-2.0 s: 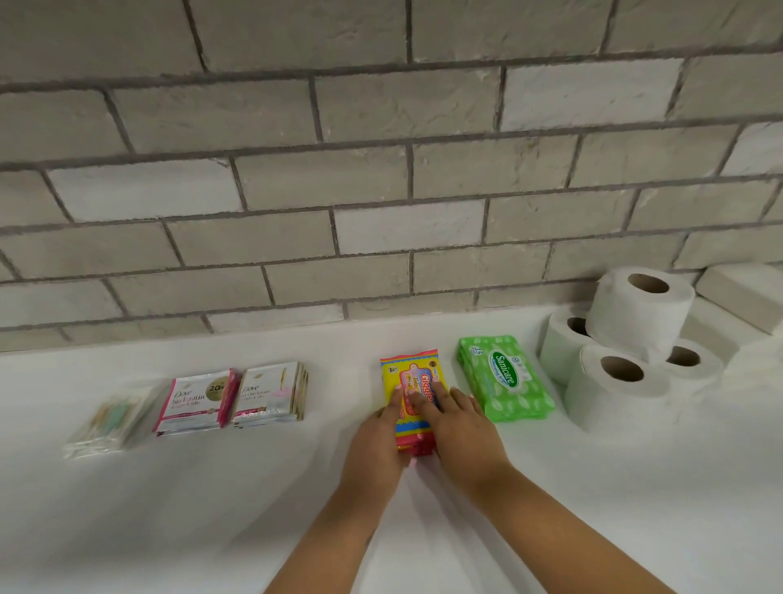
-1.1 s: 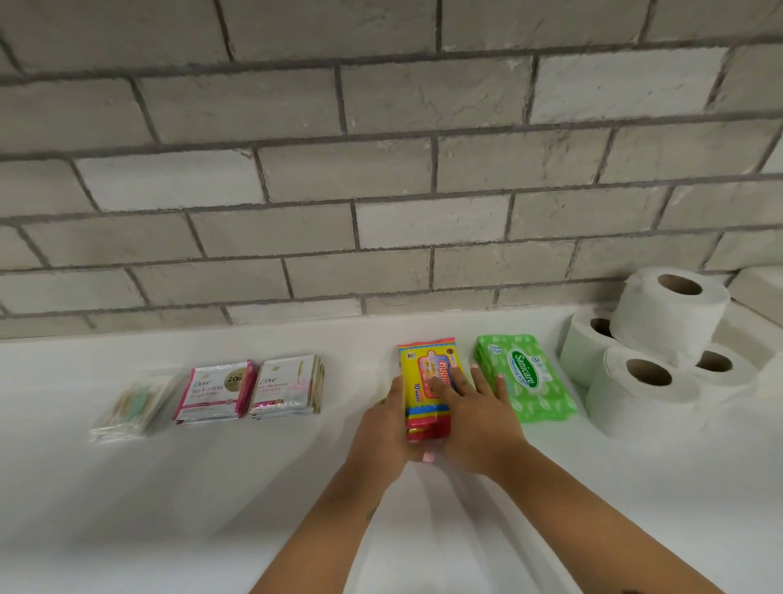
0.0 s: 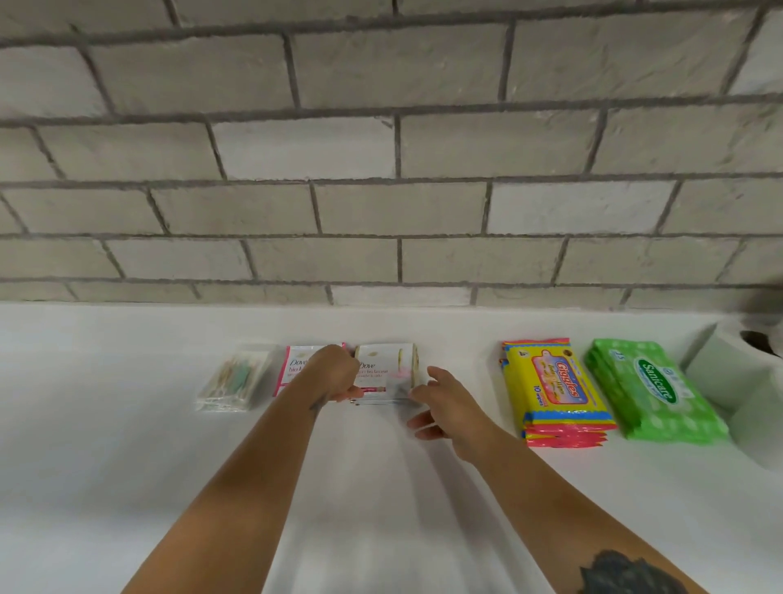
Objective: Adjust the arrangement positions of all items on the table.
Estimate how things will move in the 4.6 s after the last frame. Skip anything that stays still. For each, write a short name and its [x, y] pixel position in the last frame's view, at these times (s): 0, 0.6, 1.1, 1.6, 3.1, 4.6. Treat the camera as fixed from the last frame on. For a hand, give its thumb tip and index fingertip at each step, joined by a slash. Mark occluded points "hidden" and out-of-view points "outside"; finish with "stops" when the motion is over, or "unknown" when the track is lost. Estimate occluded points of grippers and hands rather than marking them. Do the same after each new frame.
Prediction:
gold-edged Dove sachet stack: [385, 372] [387, 371] [397, 390] [428, 424] [443, 375] [444, 374]
left hand: [350, 371]/[358, 373] [365, 368]/[368, 366] [381, 387]/[378, 393] [419, 439]/[412, 436] [432, 400]/[428, 345] [295, 365]/[286, 359]
right hand: [411, 392]/[418, 370] [403, 396]/[391, 373] [416, 422]/[398, 395] [451, 466]/[433, 422] [446, 400]/[451, 367] [331, 402]/[333, 369]

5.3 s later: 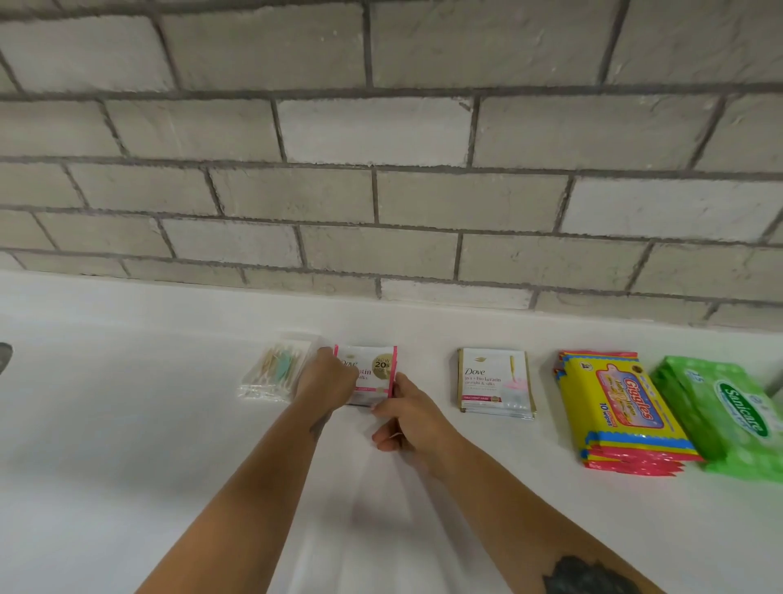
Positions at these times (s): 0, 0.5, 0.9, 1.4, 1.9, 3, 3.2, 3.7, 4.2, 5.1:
pink-edged Dove sachet stack: [365, 374] [379, 412] [394, 428] [398, 431] [406, 406] [414, 368] stops
clear cotton swab packs: [276, 369] [276, 369] [276, 369] [276, 369] [276, 369] [276, 369] [276, 369] [276, 369] [281, 367] [308, 407]
left hand: [345, 372]/[341, 370] [359, 412]/[354, 400] [387, 452]/[364, 403] [382, 476]/[378, 388] [388, 433]/[396, 386] [399, 395]/[401, 357] [402, 397]/[397, 353] [273, 346]/[276, 325] [257, 361]/[253, 358] [291, 395]/[285, 416]
right hand: [377, 413]/[367, 384] [392, 462]/[384, 419] [410, 487]/[399, 428] [411, 499]/[413, 455] [415, 465]/[428, 450] [437, 390]/[434, 372] [426, 428]/[441, 411] [314, 402]/[319, 358] [282, 396]/[277, 375] [315, 445]/[307, 416]

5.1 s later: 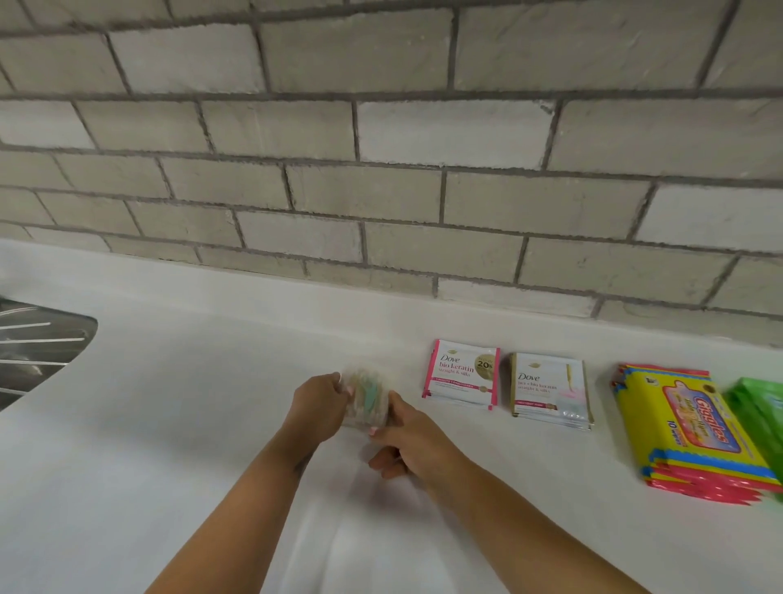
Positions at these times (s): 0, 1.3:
clear cotton swab packs: [365, 397] [382, 375]
left hand: [346, 384]/[341, 403] [366, 402]/[367, 345]
right hand: [370, 433]/[362, 406] [391, 390]/[389, 357]

